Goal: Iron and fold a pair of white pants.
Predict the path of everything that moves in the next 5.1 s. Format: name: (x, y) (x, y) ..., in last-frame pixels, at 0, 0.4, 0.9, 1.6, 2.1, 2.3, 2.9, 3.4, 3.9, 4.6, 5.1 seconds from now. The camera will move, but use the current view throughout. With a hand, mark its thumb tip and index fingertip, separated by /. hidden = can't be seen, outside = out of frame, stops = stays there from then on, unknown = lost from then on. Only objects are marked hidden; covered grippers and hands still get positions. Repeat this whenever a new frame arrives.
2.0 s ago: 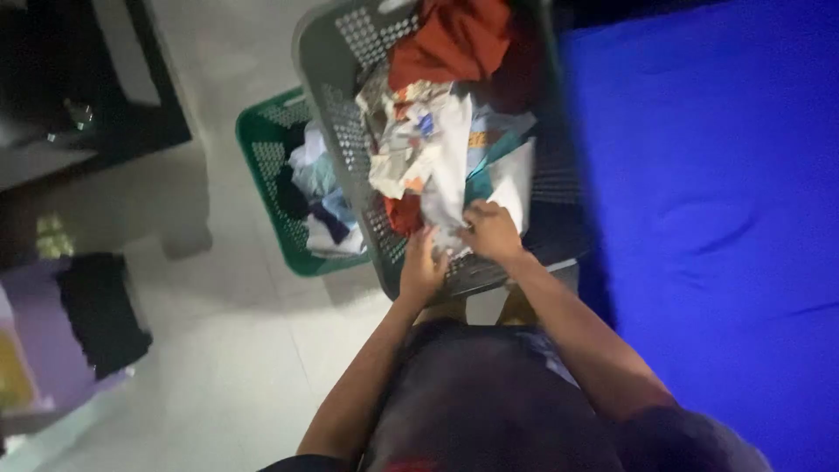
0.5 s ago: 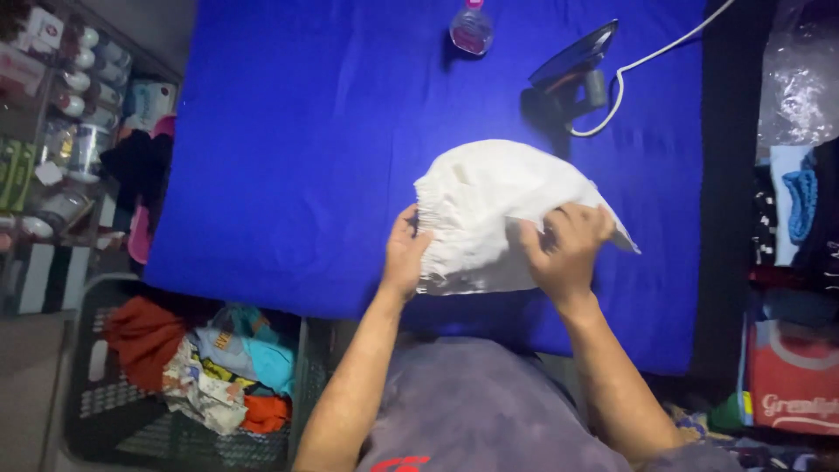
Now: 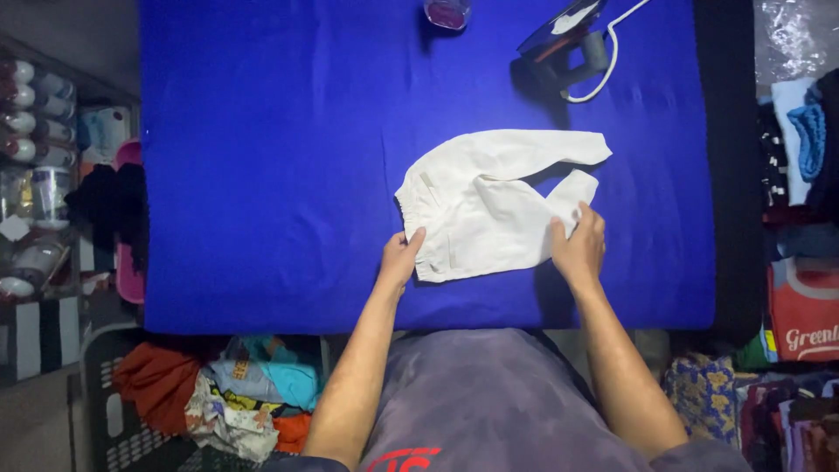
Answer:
small white pants: (482, 199) (449, 205) (447, 206) (447, 205) (444, 204) (446, 201) (471, 130) (464, 165) (457, 196) (450, 204) (453, 213)
left hand: (423, 230)/(425, 235) (376, 233)/(361, 221) (382, 198)/(349, 189) (370, 199)/(359, 192) (372, 205)/(363, 203) (374, 203)/(360, 198) (370, 179)/(363, 166) (385, 201)/(369, 189) (374, 231)/(357, 214) (412, 207)/(403, 189) (391, 165)/(383, 152)
right hand: (550, 221)/(582, 202) (555, 210)/(584, 193) (544, 177)/(571, 165) (552, 186)/(565, 185) (534, 169)/(558, 165) (529, 171)/(566, 164) (632, 126)/(628, 123) (572, 190)/(575, 193) (597, 203)/(592, 222) (576, 176)/(574, 168) (550, 137)/(564, 135)

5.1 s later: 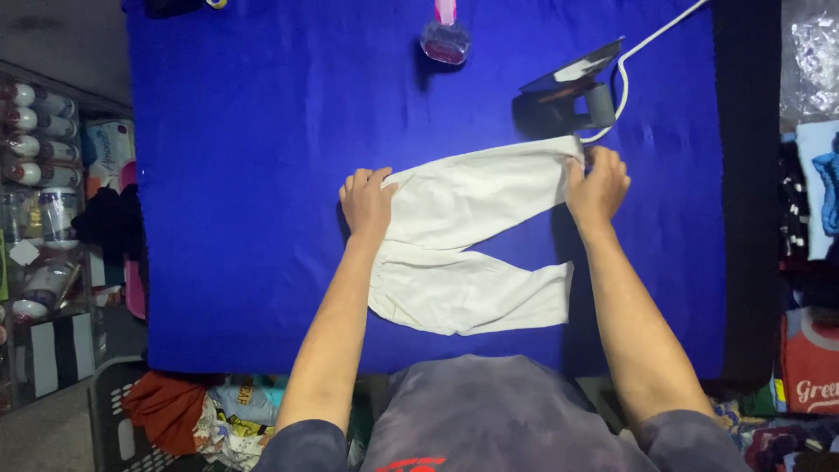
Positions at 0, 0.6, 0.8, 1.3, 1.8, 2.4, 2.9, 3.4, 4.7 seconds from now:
clear spray bottle with pink nozzle: (444, 35) (444, 35) (444, 35) (470, 24) (529, 269) (516, 309) (542, 302) (601, 310) (418, 90)
left hand: (395, 188)/(388, 175) (442, 226)/(424, 189) (437, 229)/(412, 193) (440, 226)/(418, 190) (442, 221)/(423, 187) (402, 246)/(409, 229) (404, 245)/(407, 228) (405, 246)/(412, 231) (408, 226)/(396, 202)
right hand: (558, 174)/(572, 172) (517, 176)/(542, 145) (465, 135)/(487, 97) (460, 31)/outside (506, 257)/(514, 247) (490, 299)/(496, 287) (517, 293)/(521, 281) (579, 292)/(581, 283) (394, 85)/(410, 57)

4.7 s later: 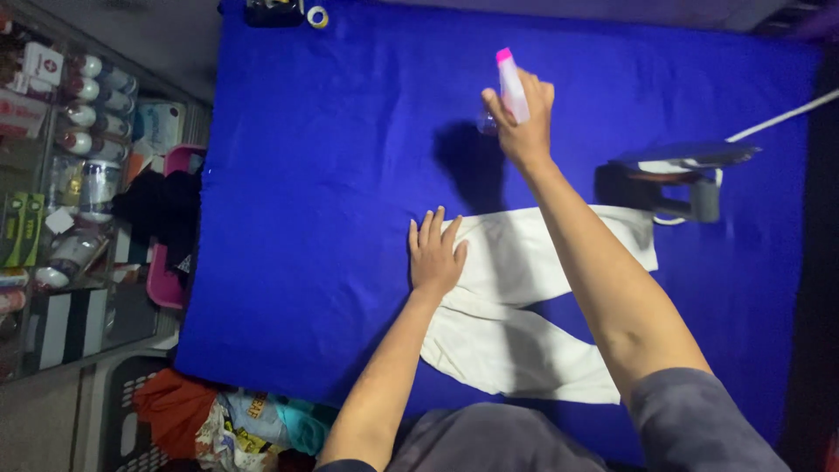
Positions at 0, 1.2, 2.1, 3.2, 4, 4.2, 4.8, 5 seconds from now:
clear spray bottle with pink nozzle: (505, 105) (538, 120) stops
grey iron with white cord: (671, 181) (674, 166) (603, 235) (623, 241) (541, 242) (541, 262) (549, 259) (556, 243)
left hand: (464, 241)/(456, 215) (469, 244)/(460, 219) (467, 245)/(456, 219) (469, 251)/(456, 221) (455, 259)/(441, 225) stops
right hand: (483, 97)/(505, 71) (665, 184)/(702, 170) (570, 237)/(604, 224) (594, 257)/(622, 237) (506, 261)/(532, 240) (513, 279)/(536, 255) (520, 262)/(545, 246) (521, 265)/(545, 243)

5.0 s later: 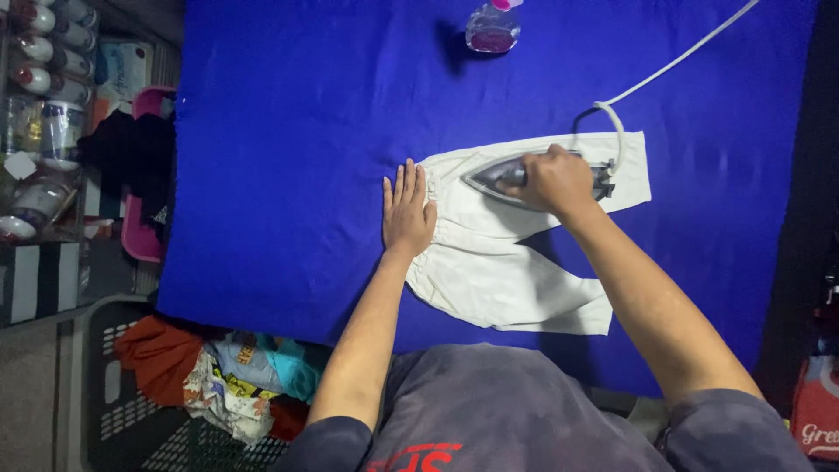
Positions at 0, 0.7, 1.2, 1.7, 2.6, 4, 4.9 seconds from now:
small white pants: (503, 239) (503, 239) (503, 239) (503, 239) (492, 188) stops
grey iron with white cord: (535, 180) (516, 175) (600, 170) (577, 168) (569, 136) (538, 242) (533, 249)
left hand: (432, 203)/(417, 167) (436, 204)/(421, 166) (438, 202)/(422, 165) (453, 212)/(449, 182) (537, 269)/(544, 235) (453, 204)/(458, 186) (471, 222)/(466, 166)
right hand: (498, 201)/(523, 177) (487, 179)/(520, 162) (566, 179)/(598, 162) (552, 174)/(589, 135) (588, 301)/(596, 303) (525, 241)/(549, 231) (512, 251)/(538, 246)

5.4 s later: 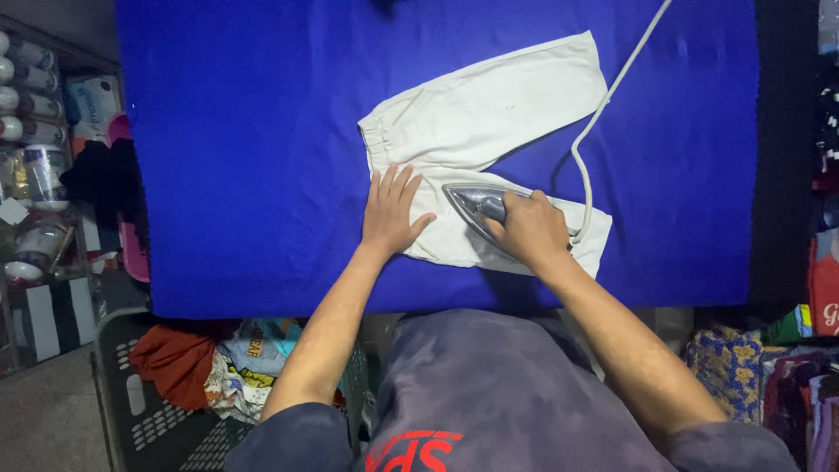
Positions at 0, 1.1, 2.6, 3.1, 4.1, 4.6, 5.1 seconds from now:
grey iron with white cord: (505, 218) (495, 210) (562, 232) (566, 225) (594, 197) (549, 205) (551, 224)
left hand: (435, 217)/(419, 178) (408, 202)/(408, 170) (422, 206)/(439, 187) (470, 230)/(462, 187) (474, 241)/(457, 183) (473, 241)/(447, 177) (471, 246)/(449, 183)
right hand: (476, 223)/(506, 214) (474, 236)/(491, 214) (536, 237)/(567, 224) (541, 235)/(572, 224) (574, 190)/(609, 188) (523, 207)/(554, 192) (534, 233)/(556, 219)

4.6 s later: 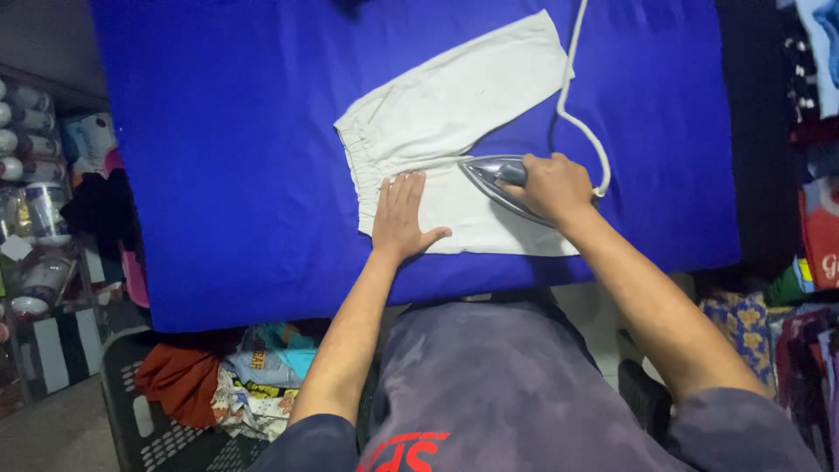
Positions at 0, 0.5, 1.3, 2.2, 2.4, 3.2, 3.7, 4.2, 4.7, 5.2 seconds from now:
grey iron with white cord: (522, 187) (526, 206) (532, 217) (508, 203) (541, 203) (519, 200) (506, 201) stops
right hand: (496, 191)/(525, 174) (509, 217)/(531, 200) (526, 236)/(546, 217) (492, 208)/(524, 188) (518, 212)/(549, 195) (491, 198)/(521, 188) (507, 210)/(522, 188) (510, 212)/(524, 188) (505, 207)/(532, 188) (509, 212)/(531, 187)

